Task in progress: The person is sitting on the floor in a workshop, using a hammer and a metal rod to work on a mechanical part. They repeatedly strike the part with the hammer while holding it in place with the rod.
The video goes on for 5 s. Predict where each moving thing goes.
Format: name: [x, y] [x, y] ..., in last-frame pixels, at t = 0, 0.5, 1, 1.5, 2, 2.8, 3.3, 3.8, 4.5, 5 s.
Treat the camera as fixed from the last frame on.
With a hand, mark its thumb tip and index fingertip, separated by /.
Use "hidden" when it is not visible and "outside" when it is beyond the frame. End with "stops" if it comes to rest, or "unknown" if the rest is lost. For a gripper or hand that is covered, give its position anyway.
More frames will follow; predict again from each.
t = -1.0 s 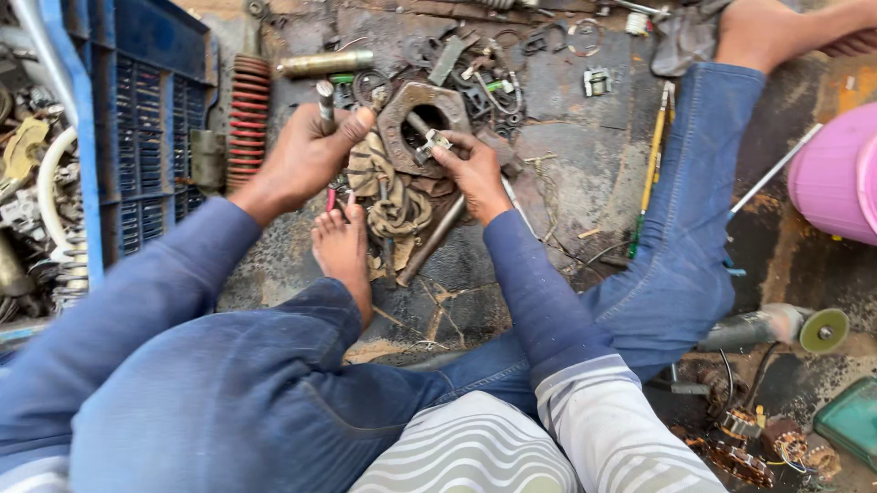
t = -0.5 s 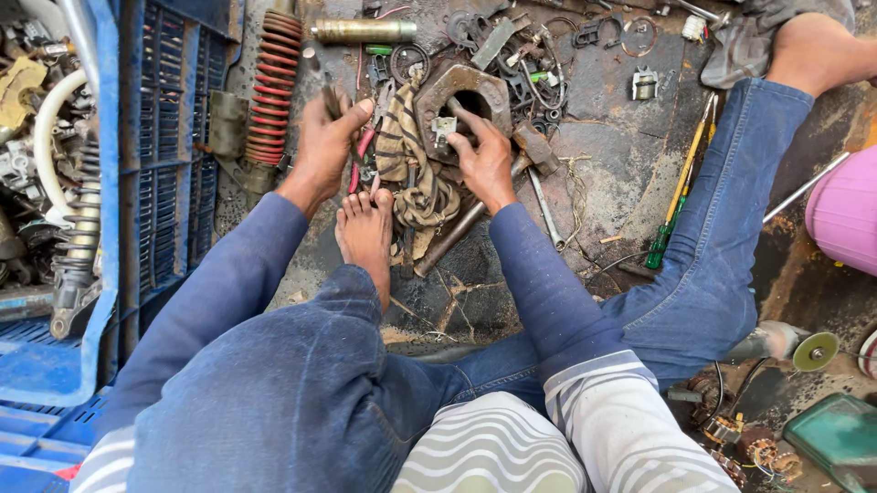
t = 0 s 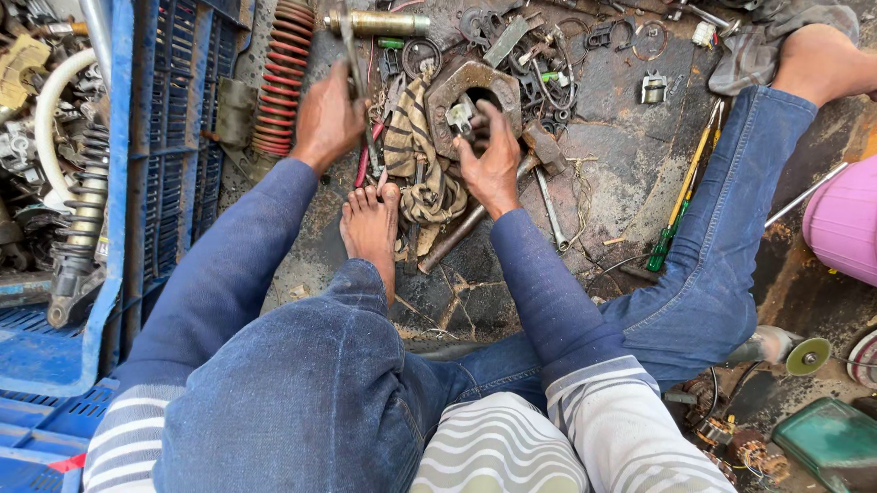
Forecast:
long thin metal rod: [352, 62] [433, 80] stops
dirty striped rag: [423, 162] [423, 162] [423, 162] [423, 162] [423, 162] [429, 191] [428, 185] [427, 176] [430, 171] [425, 165]
left hand: [357, 95]/[352, 76] [399, 143]/[390, 125] [401, 163]/[395, 147] [400, 168]/[394, 153] [402, 174]/[398, 158] [423, 208]/[432, 200] [368, 163]/[363, 156] [373, 162]/[360, 154] [388, 172]/[384, 165] [427, 199]/[409, 185]
right hand: [456, 141]/[475, 102] [449, 141]/[463, 111] [456, 136]/[475, 118] [454, 125]/[484, 119] [466, 124]/[487, 102] [471, 119]/[485, 101] [472, 138]/[483, 127] [438, 231]/[444, 207] [412, 216]/[428, 217] [410, 223]/[426, 227]

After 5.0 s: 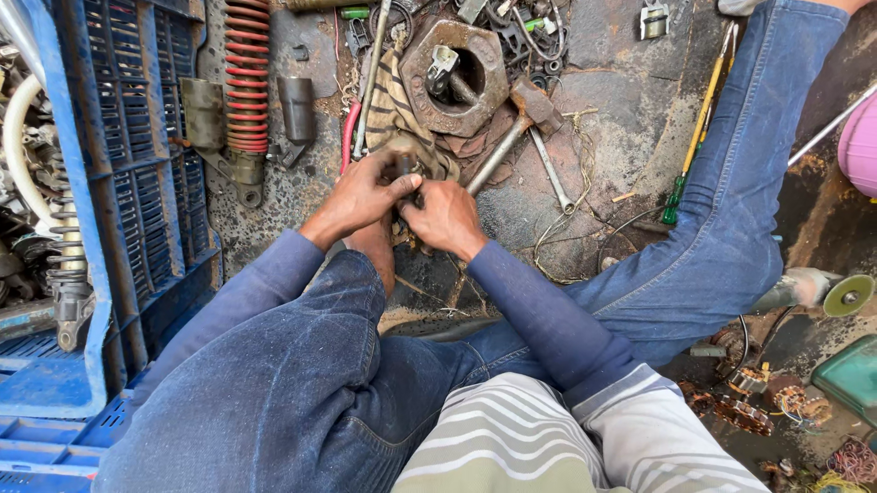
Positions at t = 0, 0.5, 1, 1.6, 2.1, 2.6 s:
thick steel punch with flared head: [414, 181] [360, 72] [394, 46] stops
dirty striped rag: [408, 144] [423, 168] stops
left hand: [416, 179]/[397, 167] [385, 81]/[390, 82] [425, 47]/[421, 41] stops
right hand: [404, 206]/[422, 208] [443, 93]/[480, 49] [428, 99]/[448, 56] stops

